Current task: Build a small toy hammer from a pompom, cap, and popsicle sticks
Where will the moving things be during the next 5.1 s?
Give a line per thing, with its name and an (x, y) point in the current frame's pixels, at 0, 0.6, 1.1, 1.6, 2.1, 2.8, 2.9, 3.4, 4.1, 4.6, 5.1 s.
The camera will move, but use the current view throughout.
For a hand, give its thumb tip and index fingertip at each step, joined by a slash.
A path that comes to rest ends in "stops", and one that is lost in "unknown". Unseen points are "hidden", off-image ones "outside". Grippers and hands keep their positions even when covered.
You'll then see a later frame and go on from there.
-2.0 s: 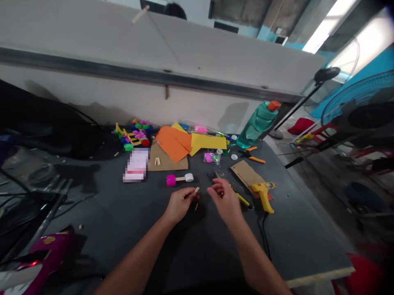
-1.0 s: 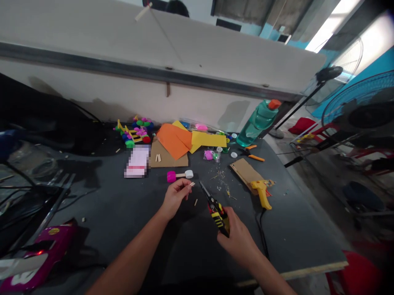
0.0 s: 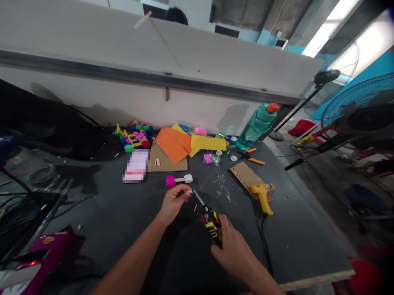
right hand: (219, 242)/(215, 220) (218, 241)/(216, 225) (216, 243)/(214, 225) (215, 243)/(213, 226) (216, 243)/(214, 228) (214, 242)/(212, 226) (214, 242)/(212, 227) (213, 245)/(210, 228) (216, 243)/(212, 224) (214, 243)/(211, 224) (213, 245)/(210, 227)

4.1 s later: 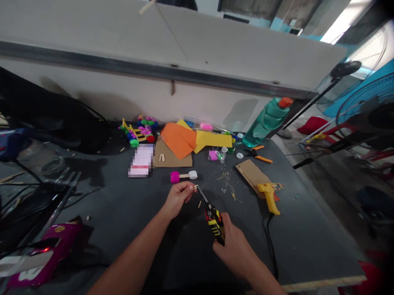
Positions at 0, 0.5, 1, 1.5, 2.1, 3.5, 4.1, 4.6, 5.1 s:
black and yellow snips: (212, 215) (211, 215) (210, 216) (211, 215) (211, 217) (213, 211) (232, 188) stops
left hand: (194, 186)/(196, 192) (195, 185)/(194, 189) (195, 185)/(194, 187) (194, 185)/(194, 187) (195, 186)/(194, 188) (194, 183)/(193, 187) (195, 182)/(196, 185) (196, 185)/(195, 194) (197, 190)/(194, 200)
right hand: (220, 241)/(217, 222) (218, 240)/(215, 221) (217, 242)/(214, 224) (217, 240)/(214, 223) (218, 241)/(216, 223) (218, 231)/(218, 218) (212, 192)/(211, 183) (196, 183)/(195, 183) (205, 177)/(202, 183)

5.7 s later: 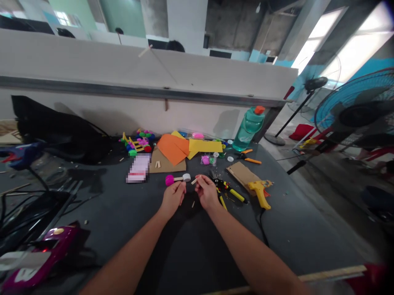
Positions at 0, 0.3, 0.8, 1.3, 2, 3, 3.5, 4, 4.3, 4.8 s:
short wooden popsicle stick pieces: (194, 181) (192, 182) (193, 182) (189, 186) (190, 184) (187, 182) (186, 182) (180, 179) (185, 181) (174, 183)
left hand: (186, 183)/(185, 194) (184, 184)/(184, 182) (187, 187)/(190, 186) (187, 186)/(189, 190) (188, 187)/(189, 189) (186, 184)/(187, 187) (186, 184)/(185, 187) (173, 179)/(175, 185) (182, 184)/(184, 181) (178, 181)/(182, 182)
right hand: (197, 178)/(195, 177) (197, 180)/(196, 178) (196, 178)/(196, 178) (192, 181)/(193, 181) (192, 179)/(194, 181) (190, 177)/(191, 179) (190, 178)/(191, 180) (186, 184)/(187, 185) (187, 183)/(189, 185) (203, 172)/(203, 166)

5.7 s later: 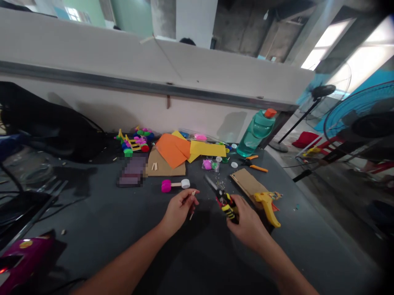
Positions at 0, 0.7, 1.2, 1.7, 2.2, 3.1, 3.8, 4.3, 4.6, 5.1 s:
black and yellow snips: (224, 201) (215, 216) (214, 219) (213, 218) (213, 219) (213, 216) (216, 210) (215, 213) stops
right hand: (233, 218)/(227, 199) (227, 233)/(221, 215) (225, 237)/(220, 224) (222, 237)/(219, 222) (223, 237)/(219, 223) (223, 235)/(219, 222) (221, 226)/(222, 213) (223, 229)/(220, 214) stops

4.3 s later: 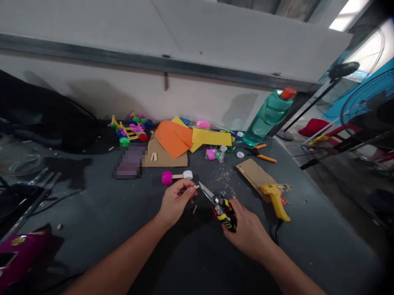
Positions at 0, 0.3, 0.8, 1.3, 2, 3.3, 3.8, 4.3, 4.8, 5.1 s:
black and yellow snips: (221, 207) (219, 208) (219, 210) (219, 210) (218, 211) (228, 193) (234, 195) stops
short wooden popsicle stick pieces: (196, 188) (193, 187) (195, 192) (193, 192) (193, 195) (194, 190) (184, 183) (194, 188) (196, 187) (197, 186)
left hand: (195, 188)/(195, 188) (194, 186)/(194, 188) (197, 191)/(195, 192) (197, 190)/(195, 194) (197, 191)/(196, 193) (196, 185)/(197, 192) (186, 181)/(190, 183) (192, 189)/(196, 189) (187, 182)/(188, 189) (191, 189)/(191, 187)
right hand: (229, 224)/(226, 208) (228, 225)/(225, 208) (228, 227)/(224, 209) (229, 228)/(224, 212) (226, 230)/(222, 212) (227, 207)/(236, 190) (207, 208)/(210, 189) (195, 190)/(199, 190) (203, 184)/(203, 185) (204, 184)/(204, 184)

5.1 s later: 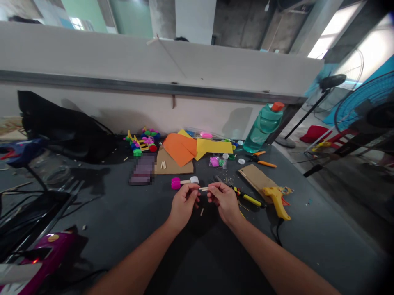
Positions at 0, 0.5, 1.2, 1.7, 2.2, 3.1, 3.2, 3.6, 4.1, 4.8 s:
short wooden popsicle stick pieces: (204, 188) (202, 191) (194, 189) (201, 194) (206, 192) stops
left hand: (199, 191)/(198, 190) (201, 193)/(205, 187) (196, 188)/(201, 192) (204, 198)/(205, 204) (207, 196)/(207, 202) (206, 196)/(206, 205) (205, 195)/(205, 204) (206, 197)/(205, 207) (207, 199)/(211, 190) (203, 193)/(207, 184)
right hand: (209, 186)/(209, 187) (205, 191)/(205, 193) (201, 193)/(202, 195) (204, 194)/(203, 195) (210, 186)/(211, 188) (205, 190)/(204, 195) (205, 190)/(204, 194) (207, 190)/(205, 192) (204, 193)/(202, 196) (207, 188)/(207, 191)

